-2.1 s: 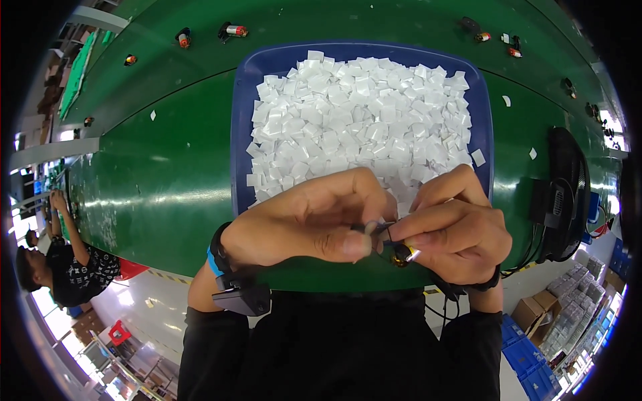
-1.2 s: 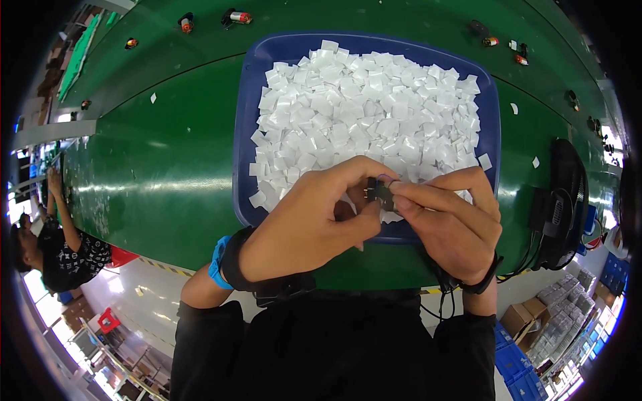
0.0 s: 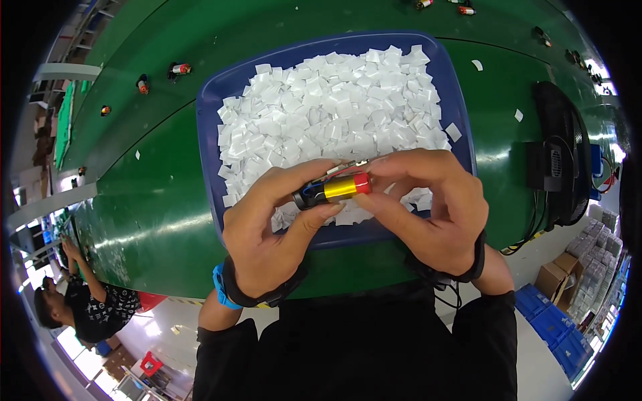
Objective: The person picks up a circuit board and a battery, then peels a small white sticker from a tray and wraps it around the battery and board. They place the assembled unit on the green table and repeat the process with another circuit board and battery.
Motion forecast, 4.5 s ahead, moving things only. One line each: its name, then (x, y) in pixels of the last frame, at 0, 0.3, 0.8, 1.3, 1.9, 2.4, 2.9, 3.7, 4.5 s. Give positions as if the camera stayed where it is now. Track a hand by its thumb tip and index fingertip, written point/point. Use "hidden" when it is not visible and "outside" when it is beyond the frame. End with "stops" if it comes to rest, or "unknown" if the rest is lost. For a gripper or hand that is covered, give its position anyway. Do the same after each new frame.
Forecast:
battery and circuit board assembly: (334, 186) (339, 188) (342, 193) (341, 199) (339, 196) (320, 183) (336, 185) (345, 216) (340, 209)
left hand: (335, 206)/(323, 160) (339, 206)/(331, 164) (338, 210)/(340, 171) (341, 219)/(337, 178) (329, 216)/(346, 179) (327, 206)/(322, 159) (343, 208)/(337, 171) (358, 235)/(350, 211) (356, 231)/(346, 200)
right hand: (363, 205)/(372, 169) (367, 200)/(373, 165) (368, 200)/(380, 164) (364, 213)/(369, 165) (372, 218)/(381, 183) (356, 227)/(344, 179) (378, 205)/(379, 173) (368, 211)/(374, 197) (372, 209)/(366, 188)

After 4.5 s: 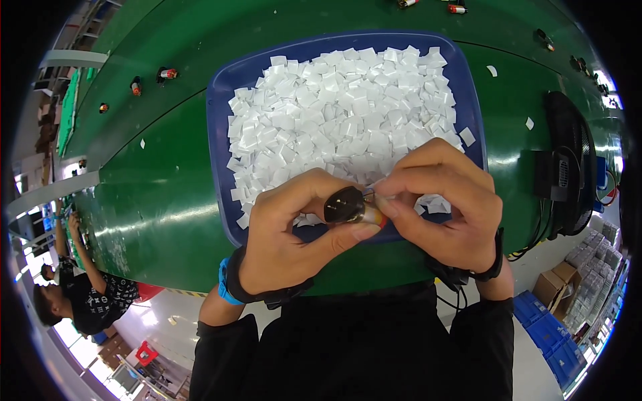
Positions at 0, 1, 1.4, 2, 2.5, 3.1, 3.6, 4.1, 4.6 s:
battery and circuit board assembly: (354, 209) (351, 203) (349, 205) (354, 215) (351, 215) (257, 13) (237, 14) (218, 17) (218, 17)
battery and circuit board assembly: (406, 3) (406, 3) (406, 3) (406, 3) (406, 3) (406, 3) outside outside outside
left hand: (369, 231)/(360, 199) (353, 224)/(352, 184) (343, 210)/(358, 193) (346, 219)/(360, 197) (350, 228)/(359, 200) (247, 9)/(251, 23) outside (276, 11)/outside (282, 41)/(295, 13)
right hand: (386, 210)/(383, 189) (374, 224)/(380, 183) (366, 234)/(373, 196) (366, 235)/(374, 191) (365, 240)/(372, 202) (404, 41)/(391, 14) outside (341, 10)/outside (370, 13)/outside

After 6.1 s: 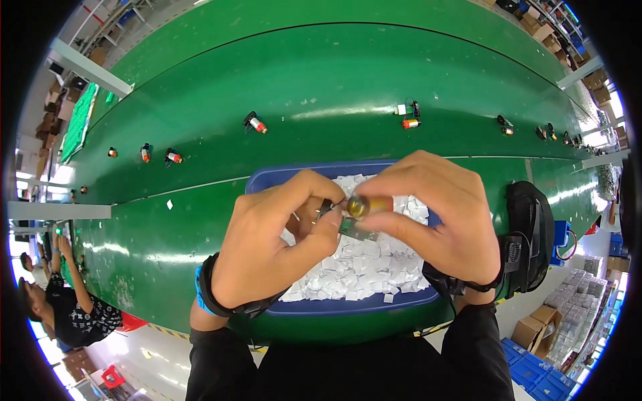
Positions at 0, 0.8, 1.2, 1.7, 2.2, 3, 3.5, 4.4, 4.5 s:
battery and circuit board assembly: (356, 209) (343, 206) (335, 199) (351, 187) (366, 186) (395, 213) (413, 192) (450, 199) (450, 198)
left hand: (338, 223)/(336, 204) (337, 202)/(351, 182) (329, 198)/(355, 178) (350, 211)/(366, 173) (379, 215)/(380, 175) (382, 233)/(389, 204) (397, 219)/(398, 179) (426, 211)/(429, 169) (427, 212)/(431, 170)
right hand: (372, 226)/(367, 198) (372, 232)/(374, 221) (373, 219)/(372, 210) (386, 195)/(386, 189) (400, 196)/(401, 189) (412, 213)/(420, 202) (421, 192)/(442, 173) (446, 216)/(447, 193) (447, 216)/(448, 192)

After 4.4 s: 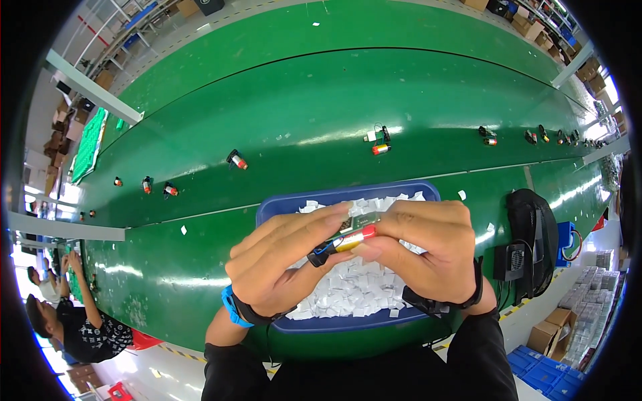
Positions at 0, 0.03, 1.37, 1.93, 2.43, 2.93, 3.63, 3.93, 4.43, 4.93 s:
battery and circuit board assembly: (344, 240) (345, 239) (366, 222) (355, 219) (354, 200) (382, 230) (399, 232) (401, 242) (408, 225) (406, 199)
left hand: (348, 246)/(335, 212) (349, 246)/(337, 213) (357, 229)/(359, 198) (358, 243)/(351, 196) (356, 221)/(345, 186) (380, 244)/(380, 215) (399, 239)/(397, 218) (397, 252)/(407, 231) (407, 238)/(414, 218) (398, 204)/(395, 191)
right hand: (356, 252)/(361, 230) (357, 252)/(363, 229) (392, 223)/(405, 196) (393, 243)/(405, 216) (389, 247)/(399, 201) (395, 247)/(401, 215) (407, 255)/(412, 217) (405, 268)/(411, 236) (416, 248)/(422, 215) (418, 233)/(427, 218)

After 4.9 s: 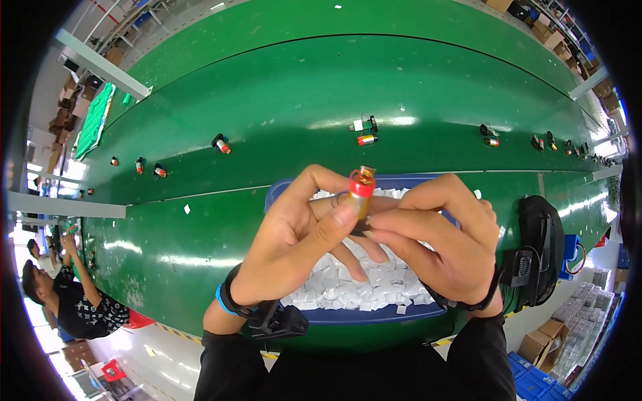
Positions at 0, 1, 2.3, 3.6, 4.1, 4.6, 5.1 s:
battery and circuit board assembly: (360, 198) (368, 188) (296, 135) stops
battery and circuit board assembly: (366, 132) (366, 132) (366, 161) (366, 207) (382, 197) (385, 216) (389, 213)
left hand: (349, 204)/(354, 188) (352, 181)/(357, 182) (355, 149)/(374, 164) (365, 239)/(352, 209) (379, 223)/(373, 197) (362, 219)/(372, 206) (376, 185)/(400, 187)
right hand: (376, 236)/(381, 222) (392, 230)/(400, 221) (391, 211)/(398, 171) (399, 222)/(405, 206) (408, 207)/(402, 174) (406, 224)/(411, 201) (409, 228)/(415, 212)

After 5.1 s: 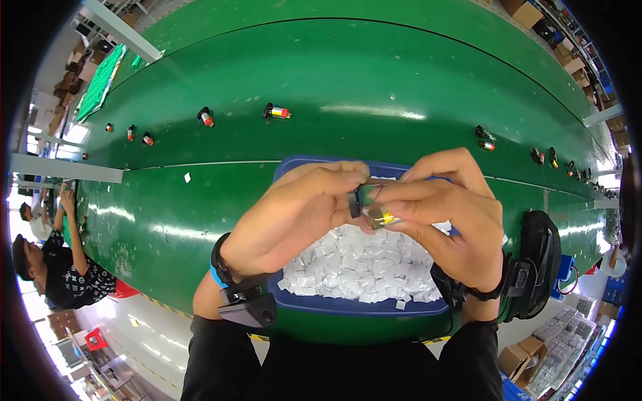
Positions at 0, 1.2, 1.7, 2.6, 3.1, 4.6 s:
battery and circuit board assembly: (372, 207) (385, 183) (392, 193) (405, 210) (401, 211) (410, 191)
left hand: (353, 173)/(382, 179) (383, 206)/(371, 156) (384, 218)/(387, 172) (392, 222)/(412, 191) (393, 211)/(403, 196) (394, 181)/(397, 194)
right hand: (388, 227)/(395, 210) (411, 216)/(438, 187) (407, 214)/(423, 196) (412, 234)/(422, 217) (411, 235)/(427, 200) (412, 212)/(421, 202)

